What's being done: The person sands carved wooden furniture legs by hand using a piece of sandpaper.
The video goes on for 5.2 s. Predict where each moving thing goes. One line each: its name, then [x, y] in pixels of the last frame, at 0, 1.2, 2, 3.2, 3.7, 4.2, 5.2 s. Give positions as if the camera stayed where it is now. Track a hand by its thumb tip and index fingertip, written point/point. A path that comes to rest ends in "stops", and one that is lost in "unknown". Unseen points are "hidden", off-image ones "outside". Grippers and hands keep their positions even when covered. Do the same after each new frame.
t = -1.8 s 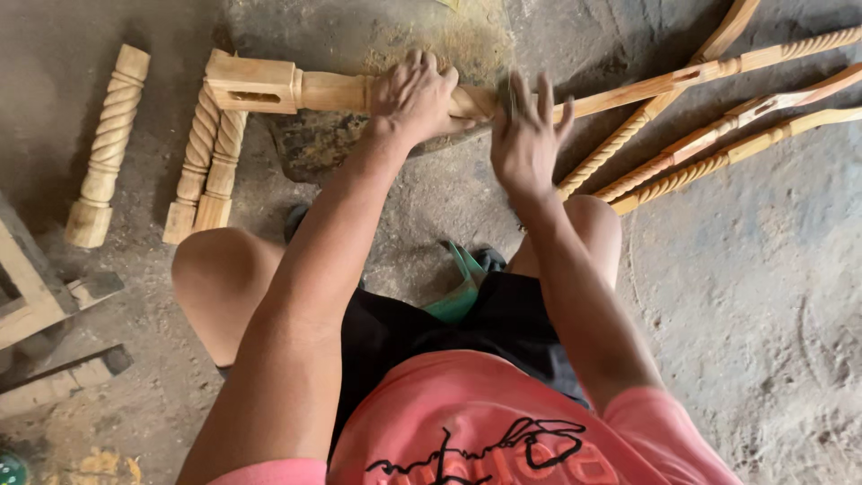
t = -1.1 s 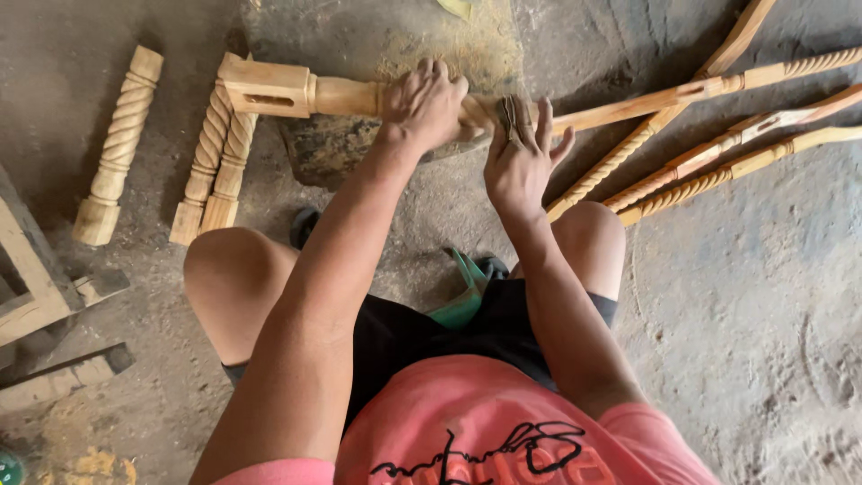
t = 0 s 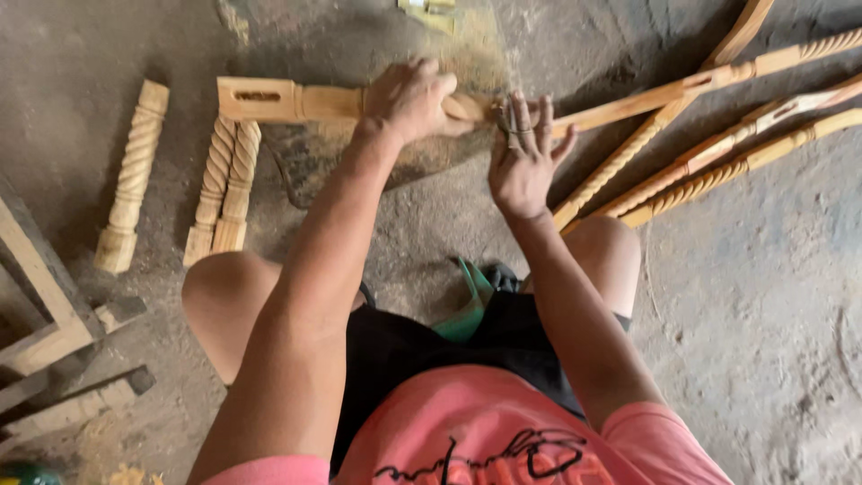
spiral-carved wooden leg with mortise slot: [381, 105] [452, 114] [453, 116] [462, 111] [464, 108] [455, 137] [488, 145]
dark folded sandpaper piece: [509, 121] [504, 76] [443, 127] [558, 53] [444, 132] [492, 192] [494, 266]
left hand: [467, 132]/[439, 97] [431, 157]/[410, 135] [436, 169]/[413, 124] [432, 160]/[407, 140] [433, 149]/[425, 118] [418, 161]/[417, 137] [486, 275]/[480, 271]
right hand: [507, 115]/[516, 89] [501, 76]/[516, 44] [469, 116]/[481, 80] [568, 41]/[580, 15] [479, 124]/[482, 93] [512, 192]/[504, 172] [499, 259]/[509, 255]

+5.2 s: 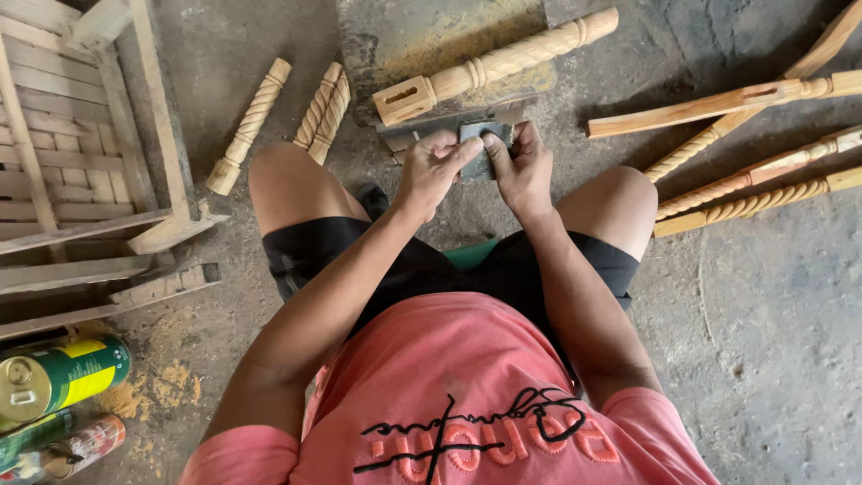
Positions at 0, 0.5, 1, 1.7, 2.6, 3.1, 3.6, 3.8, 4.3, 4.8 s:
spiral-carved wooden leg with mortise slot: [496, 65] [496, 65] [504, 84] [491, 74] [489, 79] [483, 71] [494, 78] [501, 81] [500, 76] [502, 68]
dark folded sandpaper piece: [482, 145] [504, 118] [629, 22] [485, 82] [594, 35] [630, 49] [526, 53] [603, 33] [529, 71] [534, 66]
left hand: [473, 146]/[471, 151] [477, 130]/[467, 122] [457, 108]/[447, 87] [455, 102]/[440, 84] [455, 107]/[443, 85] [463, 108]/[446, 88] [474, 102]/[454, 89] [478, 107]/[468, 79] [476, 100]/[472, 73] [481, 94]/[474, 67]
right hand: [487, 138]/[498, 140] [521, 116]/[512, 110] [619, 30]/[618, 27] [512, 82]/[496, 69] [567, 36]/[565, 44] [606, 50]/[618, 42] [556, 44]/[552, 41] [587, 32]/[591, 21] [552, 58]/[556, 42] [578, 55]/[583, 36]

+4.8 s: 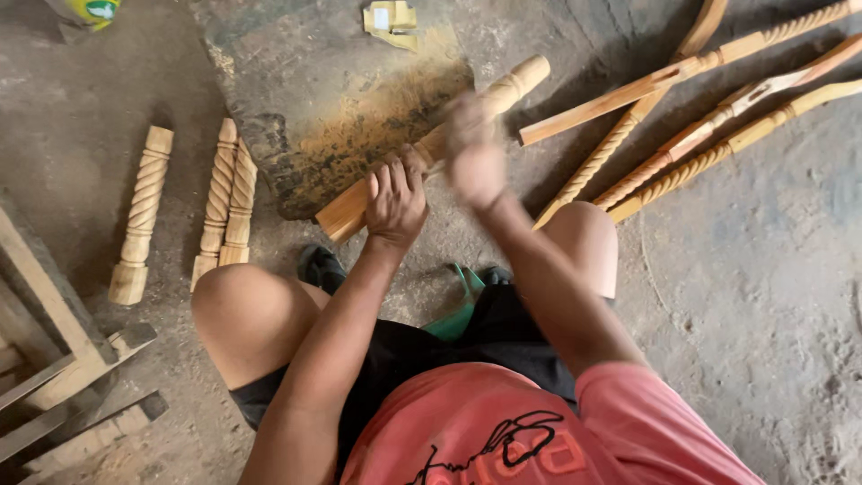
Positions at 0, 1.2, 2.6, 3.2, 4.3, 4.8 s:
spiral-carved wooden leg with mortise slot: [435, 145] [419, 138] [426, 123] [408, 127] hidden [529, 117]
dark folded sandpaper piece: [462, 119] [637, 67] [419, 130] [493, 113] hidden hidden
left hand: [416, 172]/[401, 144] [395, 170]/[385, 143] [397, 160]/[388, 144] [344, 207]/[320, 161] unknown
right hand: [507, 102]/[508, 82] [613, 68]/[603, 82] [454, 119]/[438, 94] [477, 129]/[469, 103] [641, 104]/[629, 133] [631, 117]/[624, 127]

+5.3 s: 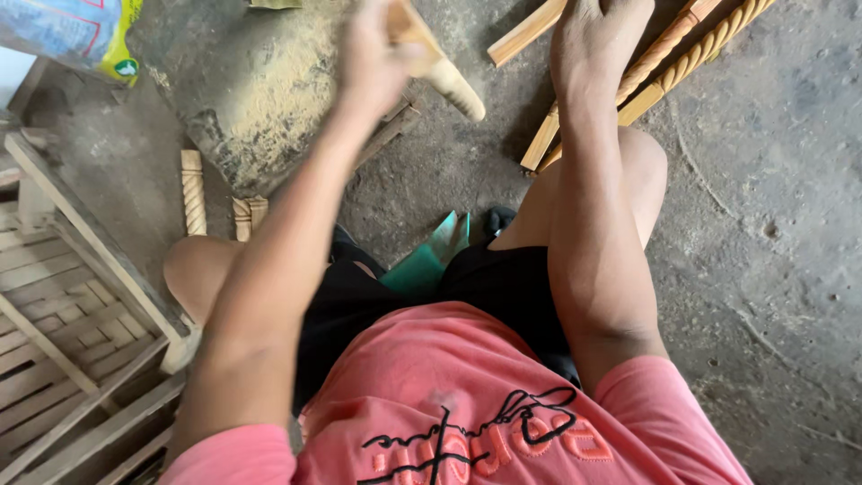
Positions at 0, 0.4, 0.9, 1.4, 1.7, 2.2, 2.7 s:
spiral-carved wooden leg with mortise slot: [436, 67] [233, 102] [218, 160] [219, 184] [237, 183] [153, 241] [223, 234]
dark folded sandpaper piece: hidden outside outside [411, 76] [411, 98] [420, 103] [350, 128]
left hand: [415, 47]/[404, 6] [66, 144]/[37, 130] [101, 223]/[103, 228] [119, 251]/[113, 254] [134, 251]/[124, 247] [73, 328]/[74, 325] [202, 261]/[206, 262]

